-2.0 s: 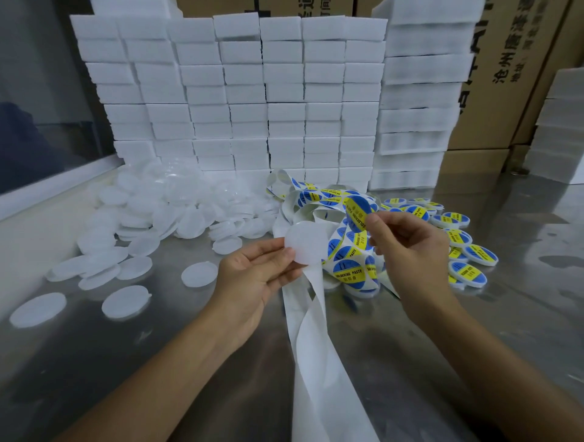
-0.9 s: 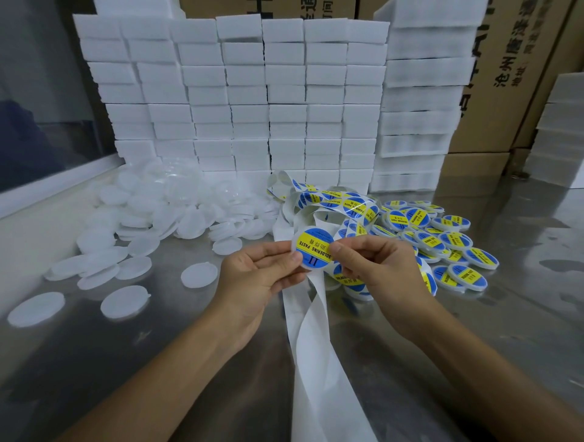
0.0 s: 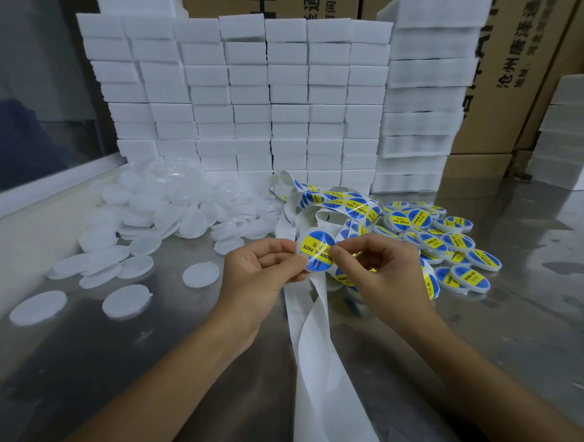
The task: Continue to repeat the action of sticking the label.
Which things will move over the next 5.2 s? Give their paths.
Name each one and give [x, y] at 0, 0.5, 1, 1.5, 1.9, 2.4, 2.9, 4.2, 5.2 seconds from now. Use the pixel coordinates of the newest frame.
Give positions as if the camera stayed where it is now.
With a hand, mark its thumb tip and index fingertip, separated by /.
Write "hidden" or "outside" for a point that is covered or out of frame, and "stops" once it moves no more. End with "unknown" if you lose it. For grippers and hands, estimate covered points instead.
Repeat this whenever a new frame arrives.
round white plastic lid: [317, 251] [322, 249] [317, 244] [325, 249] [324, 250] [329, 256] [328, 274] [335, 269] [386, 235]
round blue and yellow label: [318, 251] [323, 248] [318, 243] [326, 249] [326, 249] [330, 256] [328, 274] [335, 269] [386, 235]
left hand: [304, 258]/[299, 249] [313, 262]/[309, 250] [319, 261]/[309, 251] [319, 263]/[313, 249] [324, 267]/[326, 239] [326, 270]/[328, 240] [316, 269]/[322, 249] [319, 269]/[321, 271] [328, 266]/[311, 265]
right hand: [332, 249]/[334, 252] [337, 244]/[339, 244] [318, 257]/[328, 226] [342, 239]/[332, 236] [322, 260]/[324, 245] [330, 248]/[331, 244] [327, 249]/[328, 263] [336, 244]/[345, 258] [373, 236]/[378, 227]

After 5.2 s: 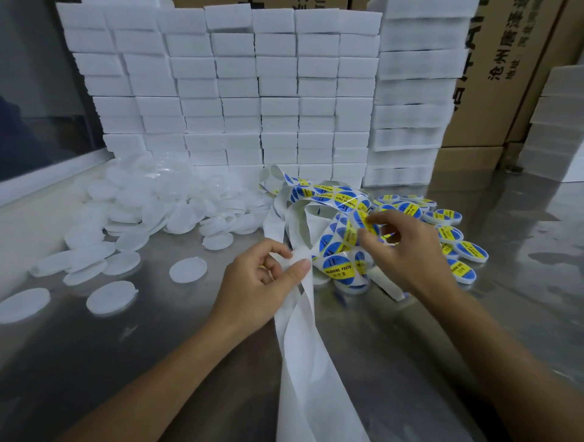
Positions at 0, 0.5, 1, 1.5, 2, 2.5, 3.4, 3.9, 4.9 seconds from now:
round blue and yellow label: hidden hidden [293, 235] [311, 231] [300, 243] [306, 241] [309, 247] [309, 245] [344, 232]
long white label backing strip: [297, 301] [300, 292] [298, 290] [307, 287] [310, 287] [313, 289] [301, 298] [300, 297] [293, 300]
left hand: [312, 259]/[295, 259] [302, 271]/[303, 262] [291, 281]/[295, 233] [313, 288]/[311, 226] [294, 259]/[289, 240] [297, 264]/[294, 246] [302, 271]/[303, 249] [302, 267]/[301, 249] [236, 256]/[226, 251]
right hand: [359, 228]/[364, 220] [410, 237]/[409, 249] [377, 223]/[374, 217] [313, 245]/[316, 227] [308, 256]/[304, 244] [310, 250]/[307, 246] [315, 252]/[323, 259] [314, 254]/[323, 253] [361, 229]/[362, 231]

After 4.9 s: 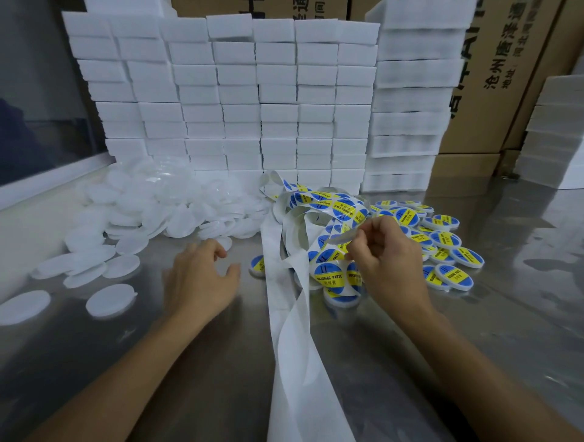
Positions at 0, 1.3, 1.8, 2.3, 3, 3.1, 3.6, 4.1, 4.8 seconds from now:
round white plastic lid: hidden [263, 241] [295, 251] [288, 246] [295, 246] [295, 246] [296, 248] [302, 252] [304, 255]
round blue and yellow label: [341, 237] [332, 206] [314, 213] [341, 210] [301, 244] [300, 245] [298, 247] [304, 252] [308, 246]
left hand: [235, 260]/[225, 255] [248, 248]/[257, 236] [275, 255]/[289, 245] [274, 255]/[275, 247] [280, 255]/[280, 244] [280, 255]/[280, 245] [283, 257]/[283, 247] [295, 261]/[289, 251] [306, 270]/[308, 240]
right hand: [358, 235]/[359, 236] [339, 231]/[340, 219] [297, 263]/[316, 222] [348, 220]/[345, 224] [315, 244]/[310, 250] [313, 247]/[310, 254] [312, 249]/[315, 260] [311, 250]/[314, 254] [303, 247]/[310, 254]

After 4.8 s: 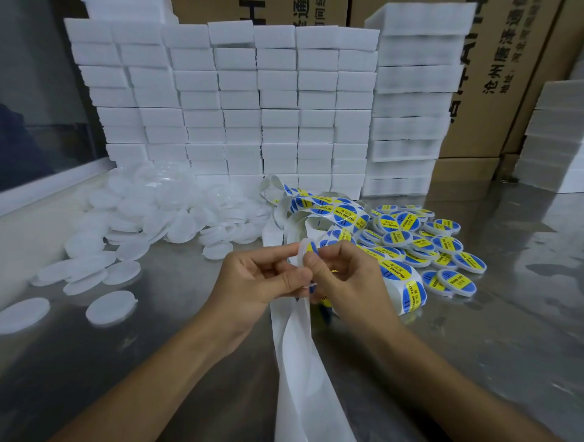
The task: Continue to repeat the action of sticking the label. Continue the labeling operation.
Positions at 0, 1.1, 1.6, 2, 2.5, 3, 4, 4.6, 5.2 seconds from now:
round white plastic lid: [308, 262] [310, 270] [314, 268] [419, 252] [419, 255] stops
round blue and yellow label: [311, 253] [311, 270] [314, 268] [419, 252] [419, 255] stops
long white label backing strip: [292, 314] [292, 314] [292, 314] [298, 310] [282, 293] [282, 290] [293, 308] [291, 310] [285, 309]
left hand: [310, 278]/[311, 246] [291, 260]/[309, 254] [292, 259]/[304, 255] [307, 283]/[305, 263] [266, 261]/[268, 260] [289, 261]/[303, 265] [297, 280]/[306, 278] [303, 271]/[313, 281] [299, 262]/[310, 271]
right hand: [306, 254]/[313, 261] [318, 261]/[312, 249] [294, 287]/[305, 245] [394, 244]/[406, 244] [375, 226]/[376, 228] [307, 259]/[310, 256] [305, 270]/[301, 263] [302, 277]/[303, 272] [309, 265]/[313, 271]

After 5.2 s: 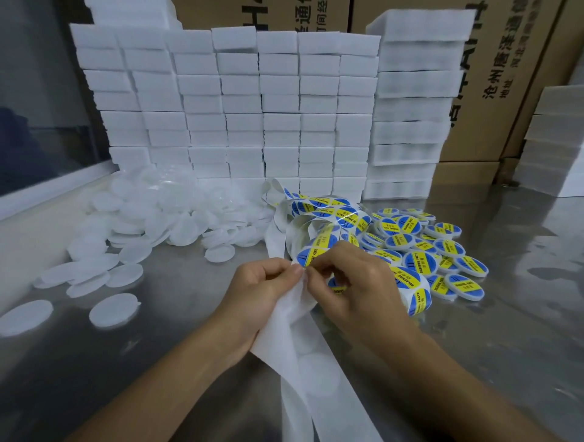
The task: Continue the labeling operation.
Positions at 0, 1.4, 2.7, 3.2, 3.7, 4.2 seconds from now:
round white plastic lid: [115, 311] [216, 274] [298, 255] stops
round blue and yellow label: [312, 257] [347, 225] [333, 218] [335, 218] [309, 245] [302, 253]
long white label backing strip: [288, 313] [303, 314] stops
left hand: [302, 266]/[313, 275] [228, 271]/[222, 255] [309, 277]/[287, 233] [284, 262]/[285, 250] stops
right hand: [313, 269]/[316, 275] [364, 235]/[365, 225] [316, 255]/[343, 234] [320, 250]/[341, 231] [323, 250]/[320, 254] [320, 257]/[319, 257]

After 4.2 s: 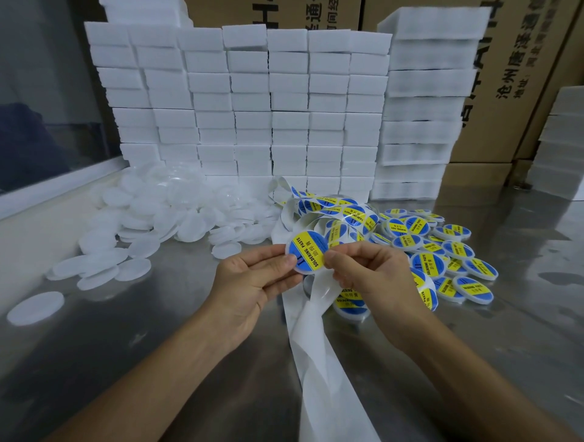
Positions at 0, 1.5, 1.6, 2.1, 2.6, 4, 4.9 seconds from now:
round white plastic lid: [307, 252] [308, 251] [314, 261] [321, 269] [320, 270] [430, 243] hidden
round blue and yellow label: [308, 252] [311, 249] [316, 261] [323, 268] [321, 270] [430, 243] hidden
left hand: [291, 260]/[292, 249] [309, 266]/[313, 238] [314, 270]/[321, 244] [318, 271]/[329, 249] [313, 271]/[327, 259] [331, 300]/[321, 275] [309, 310]/[317, 280]
right hand: [326, 255]/[325, 256] [311, 256]/[312, 239] [324, 251]/[321, 249] [329, 247]/[335, 274] [335, 244]/[341, 271] [404, 242]/[416, 240] [373, 243]/[369, 239]

